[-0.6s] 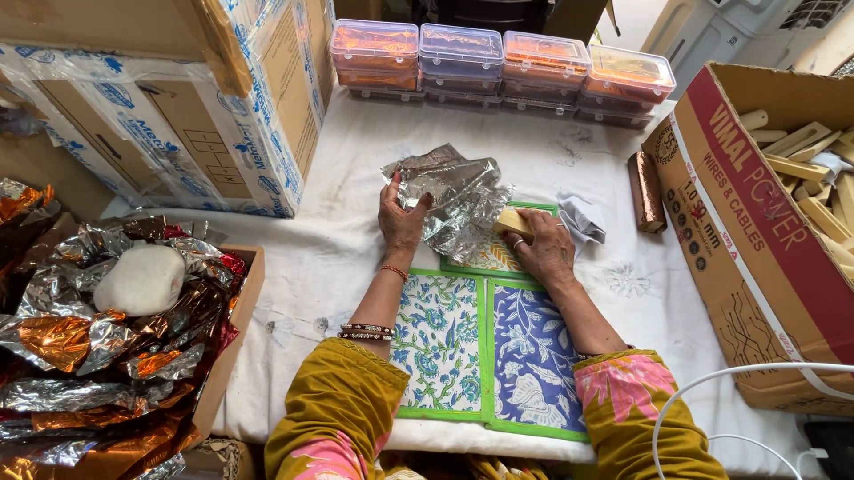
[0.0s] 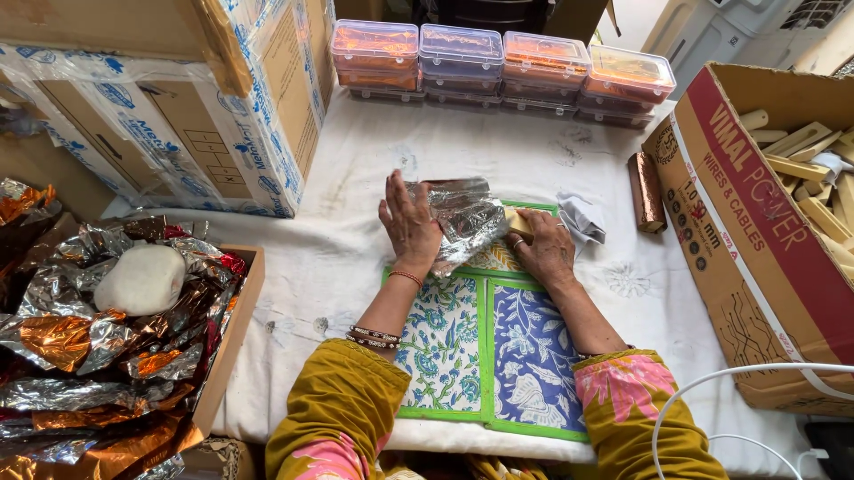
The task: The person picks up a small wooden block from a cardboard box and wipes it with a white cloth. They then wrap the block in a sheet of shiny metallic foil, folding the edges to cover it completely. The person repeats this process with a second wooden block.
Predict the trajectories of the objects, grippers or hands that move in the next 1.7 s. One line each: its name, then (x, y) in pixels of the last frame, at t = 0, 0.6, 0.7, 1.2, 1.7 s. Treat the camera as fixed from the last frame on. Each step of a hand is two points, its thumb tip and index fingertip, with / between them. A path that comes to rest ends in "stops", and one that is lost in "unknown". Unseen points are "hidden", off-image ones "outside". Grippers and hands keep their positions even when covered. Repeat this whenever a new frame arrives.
silver foil sheet: (460, 223) (458, 223) (459, 223) (478, 247) (481, 257)
small wooden block: (520, 221) (521, 222) (519, 222) (535, 191) (507, 217)
left hand: (428, 217)/(422, 185) (465, 229)/(448, 208) (471, 235)/(444, 204) (491, 262)/(481, 223) (502, 284)/(502, 249)
right hand: (507, 238)/(522, 212) (508, 237)/(520, 211) (508, 237)/(521, 211) (534, 209)/(555, 192) (513, 235)/(525, 213)

